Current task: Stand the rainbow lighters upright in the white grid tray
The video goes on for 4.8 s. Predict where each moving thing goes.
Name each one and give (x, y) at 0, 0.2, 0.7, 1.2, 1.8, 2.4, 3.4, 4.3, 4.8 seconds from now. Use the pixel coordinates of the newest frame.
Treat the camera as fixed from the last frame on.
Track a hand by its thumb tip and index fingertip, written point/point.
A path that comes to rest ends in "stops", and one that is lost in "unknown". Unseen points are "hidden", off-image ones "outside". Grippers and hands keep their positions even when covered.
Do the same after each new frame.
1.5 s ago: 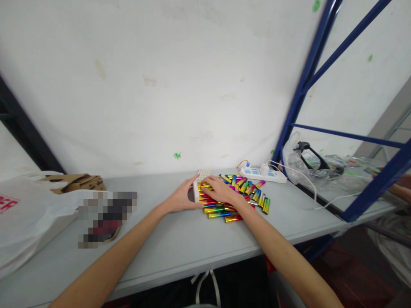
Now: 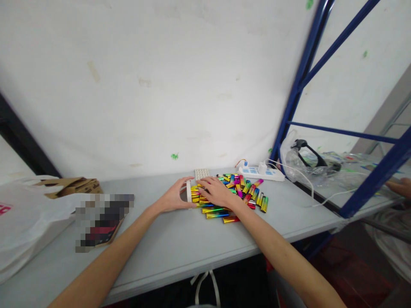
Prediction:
white grid tray: (189, 192) (190, 191) (188, 190) (173, 183) (174, 176) (171, 179) stops
white grid tray: (202, 174) (202, 174) (202, 174) (202, 174) (202, 174) (203, 175) (175, 212) (188, 199) (192, 196)
bunch of rainbow lighters: (200, 194) (200, 195) (200, 196) (203, 198) (212, 196) stops
magenta and gold lighter: hidden hidden hidden hidden hidden hidden hidden (234, 177) (232, 167)
left hand: (196, 206)/(195, 179) (197, 206)/(196, 179) (193, 206)/(193, 179) (182, 191)/(175, 172) (179, 183)/(181, 179) (201, 181)/(201, 184) (169, 228)/(167, 213) (179, 208)/(184, 193) (187, 203)/(188, 191)
right hand: (199, 192)/(195, 185) (195, 198)/(191, 193) (196, 199)/(195, 200) (195, 195)/(193, 191) (209, 183)/(208, 181) (219, 176)/(219, 175) (234, 154)/(234, 169) (233, 179)/(236, 180) (229, 166)/(228, 164)

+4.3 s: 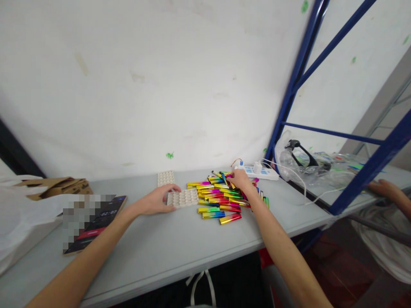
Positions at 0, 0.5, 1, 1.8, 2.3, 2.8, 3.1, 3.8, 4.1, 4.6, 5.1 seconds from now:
magenta and gold lighter: (230, 176) (228, 167) (217, 170) (196, 178) (199, 180) (182, 191) (173, 190) (171, 186) stops
silver and gold lighter: hidden hidden hidden hidden hidden hidden hidden hidden hidden (211, 178) (200, 176)
left hand: (174, 208)/(180, 193) (183, 203)/(183, 191) (183, 202)/(182, 188) (183, 213)/(182, 195) (181, 216)/(179, 195) (178, 215)/(178, 197) (177, 215)/(178, 197) (178, 214)/(177, 197) (176, 211)/(175, 197) (176, 209)/(174, 194) (180, 208)/(178, 197)
right hand: (229, 179)/(231, 179) (225, 165)/(224, 163) (219, 159)/(218, 174) (196, 173)/(203, 185) (198, 179)/(203, 188) (184, 186)/(190, 191) (177, 189)/(183, 192) (201, 174)/(205, 180) (212, 178)/(208, 177) (212, 185)/(211, 185) (200, 172)/(198, 168)

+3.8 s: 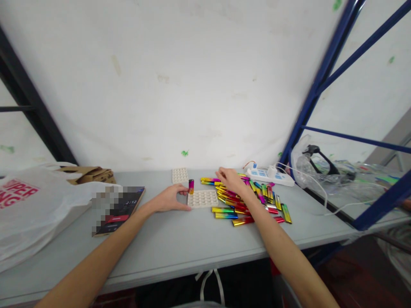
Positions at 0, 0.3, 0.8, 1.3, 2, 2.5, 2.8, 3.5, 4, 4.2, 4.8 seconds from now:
silver and gold lighter: hidden hidden (224, 178) (214, 174) (209, 179) (207, 179) (201, 189) (191, 188) stops
blue and gold lighter: hidden hidden hidden hidden hidden hidden hidden hidden (223, 177) (224, 175) (217, 165)
right hand: (215, 173)/(218, 179) (225, 178)/(221, 177) (224, 185)/(223, 184) (215, 171)/(212, 167) (203, 177)/(211, 188) (202, 177)/(205, 184) (196, 182)/(201, 189) (193, 183)/(198, 183) (222, 182)/(221, 182) (225, 173)/(224, 175) (218, 169)/(221, 166)

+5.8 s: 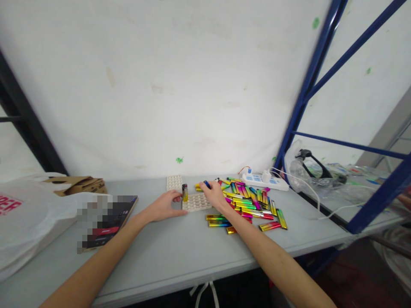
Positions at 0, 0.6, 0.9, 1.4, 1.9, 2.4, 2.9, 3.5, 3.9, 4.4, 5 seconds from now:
blue and gold lighter: (207, 185) (192, 190) (188, 192) (180, 195) stops
magenta and gold lighter: (199, 186) (199, 186) (199, 186) (199, 186) (202, 185) (210, 176) (206, 177) (207, 184) (199, 188) (191, 196) (185, 201)
right hand: (201, 181)/(206, 191) (193, 188)/(197, 194) (189, 193)/(195, 198) (181, 200)/(189, 198) (205, 185)/(204, 186) (209, 177)/(208, 175) (204, 175)/(203, 181) (201, 183)/(206, 192) (193, 187)/(198, 194) (188, 195)/(193, 199) (189, 193)/(195, 196)

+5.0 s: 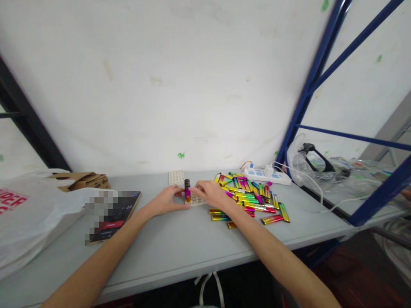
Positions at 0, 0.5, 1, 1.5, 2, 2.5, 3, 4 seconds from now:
silver and gold lighter: hidden (218, 177) (217, 177) (214, 173) (207, 173) (205, 178) (196, 192) (187, 197)
right hand: (191, 188)/(197, 191) (216, 179)/(217, 182) (218, 179)/(220, 176) (210, 173)/(212, 171) (203, 171)/(207, 182) (201, 178)/(208, 186) (193, 186)/(199, 194) (222, 175)/(220, 173)

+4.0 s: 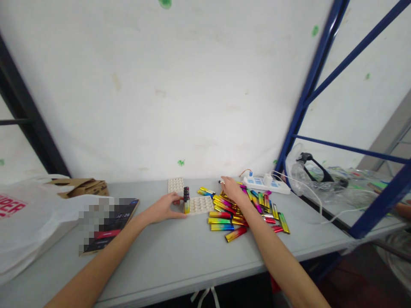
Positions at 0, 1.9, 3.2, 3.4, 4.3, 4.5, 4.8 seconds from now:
gold rainbow lighter: (223, 181) hidden (192, 194) stops
gold rainbow lighter: hidden hidden hidden (207, 189) (213, 182) stops

